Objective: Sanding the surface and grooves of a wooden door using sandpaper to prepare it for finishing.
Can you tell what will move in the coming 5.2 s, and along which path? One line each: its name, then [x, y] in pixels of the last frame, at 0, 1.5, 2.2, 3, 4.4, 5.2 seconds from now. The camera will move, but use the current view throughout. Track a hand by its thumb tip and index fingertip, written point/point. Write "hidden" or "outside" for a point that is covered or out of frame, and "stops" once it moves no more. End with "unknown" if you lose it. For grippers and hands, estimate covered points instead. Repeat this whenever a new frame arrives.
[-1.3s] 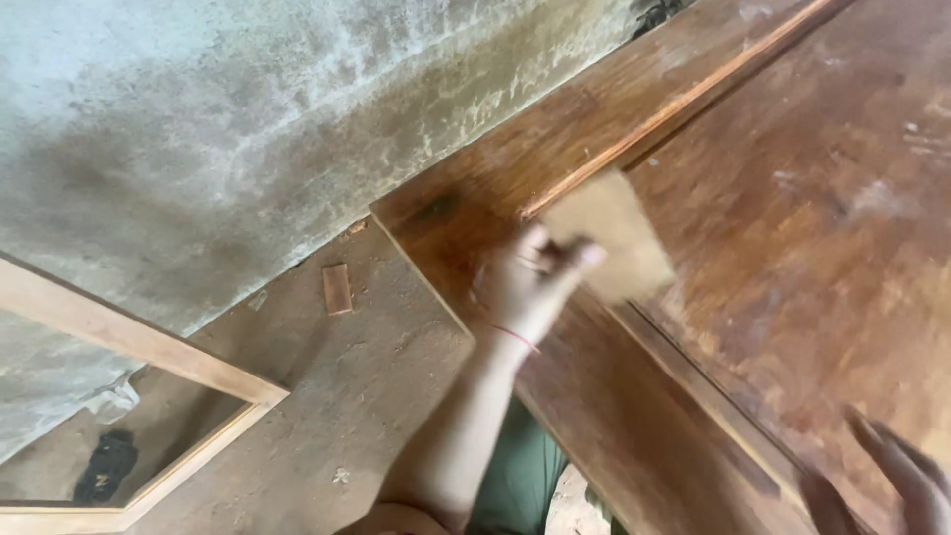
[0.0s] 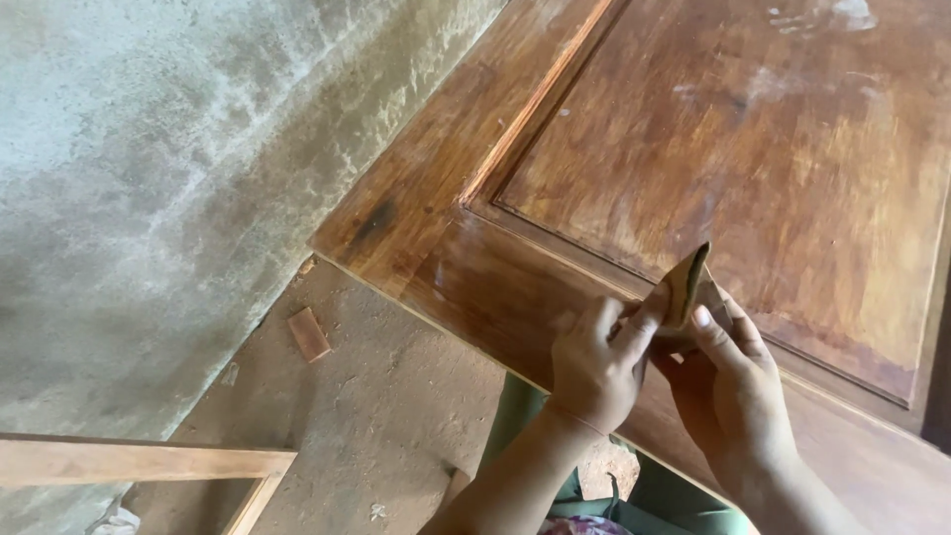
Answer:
brown sandpaper piece: [685, 288] [818, 362] [640, 276] hidden hidden hidden
left hand: [644, 323]/[665, 283] [427, 245]/[426, 231] [404, 249]/[402, 227] [404, 251]/[401, 229] [403, 249]/[404, 226] [410, 252]/[414, 234]
right hand: [707, 309]/[686, 285] [824, 380]/[823, 360] [649, 292]/[637, 268] [499, 201]/[493, 197] [509, 209]/[493, 193] [765, 350]/[769, 336]

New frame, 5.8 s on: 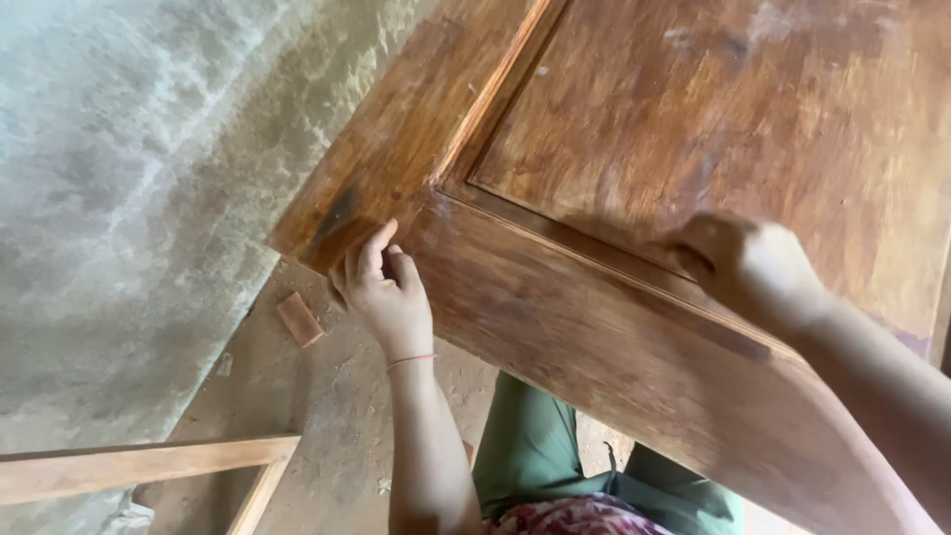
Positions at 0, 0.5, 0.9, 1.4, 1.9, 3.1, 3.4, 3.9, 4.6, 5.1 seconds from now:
brown sandpaper piece: [664, 250] [830, 343] [804, 335] [689, 286] [847, 369] [769, 332] [748, 322] [471, 193] [806, 345] [691, 280]
right hand: [665, 249]/[668, 241] [830, 354]/[836, 340] [803, 348]/[811, 333] [716, 310]/[695, 281] [854, 388]/[844, 353] [552, 223]/[513, 194] [687, 309]/[674, 275] [505, 219]/[482, 195] [812, 377]/[798, 337] [727, 313]/[696, 277]

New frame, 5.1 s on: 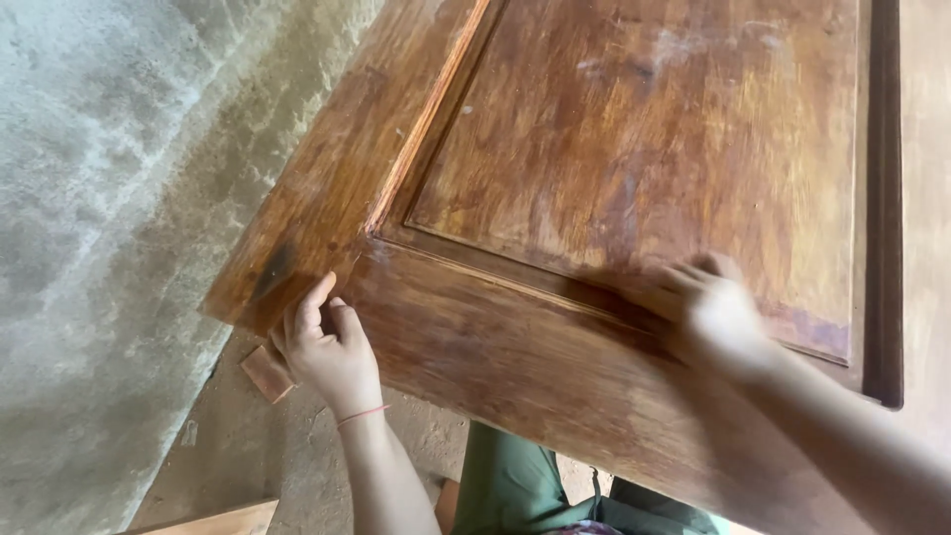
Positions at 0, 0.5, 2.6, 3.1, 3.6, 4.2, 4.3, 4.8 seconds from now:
brown sandpaper piece: [636, 288] hidden [875, 393] [681, 291] hidden hidden hidden [848, 359]
left hand: [336, 299]/[336, 279] [335, 299]/[333, 279] [880, 436]/[916, 361] [687, 306]/[690, 277] [764, 339]/[730, 342] [785, 341]/[748, 346] [802, 342]/[764, 352] [841, 349]/[820, 345]
right hand: [674, 316]/[640, 285] [496, 256]/[478, 245] unknown

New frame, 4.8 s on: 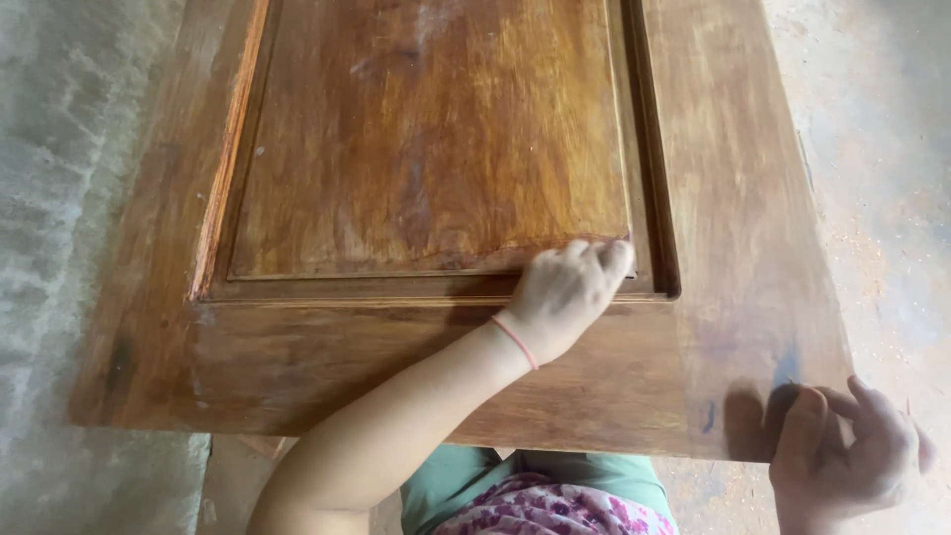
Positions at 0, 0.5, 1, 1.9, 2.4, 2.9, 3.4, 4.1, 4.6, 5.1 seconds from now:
brown sandpaper piece: [627, 270] [552, 278] [553, 277] [609, 287] [558, 281] [538, 277] [545, 278] [643, 286] [647, 287] [604, 275]
left hand: [619, 264]/[602, 266] [537, 275]/[533, 276] [537, 265]/[523, 281] [608, 282]/[577, 285] [545, 272]/[524, 285] [524, 291]/[533, 237] [523, 278]/[521, 287] [635, 272]/[603, 282] [639, 274]/[615, 281] [592, 264]/[567, 278]
right hand: [831, 410]/[861, 398] [827, 419]/[860, 411] [821, 425]/[858, 417] [822, 416]/[842, 411] [820, 406]/[837, 402] [823, 420]/[845, 416] [836, 416]/[844, 411] [829, 408]/[837, 405] [830, 409]/[827, 406] [831, 414]/[829, 410]

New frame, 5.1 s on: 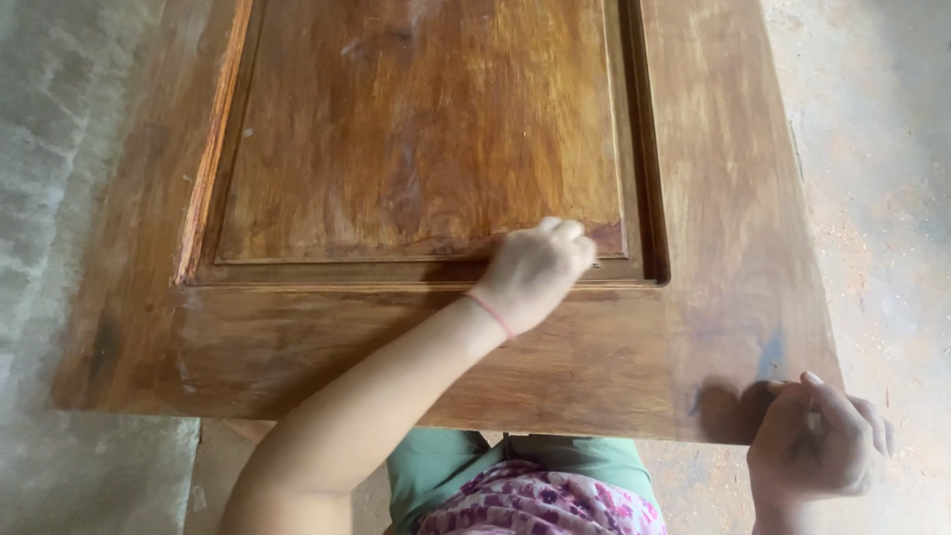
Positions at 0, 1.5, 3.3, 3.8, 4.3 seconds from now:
brown sandpaper piece: [594, 263] [509, 268] [618, 280] [299, 269] [439, 272]
left hand: [582, 253]/[558, 266] [508, 263]/[488, 266] [595, 260]/[583, 270] [297, 267]/[298, 269] [424, 256]/[421, 265]

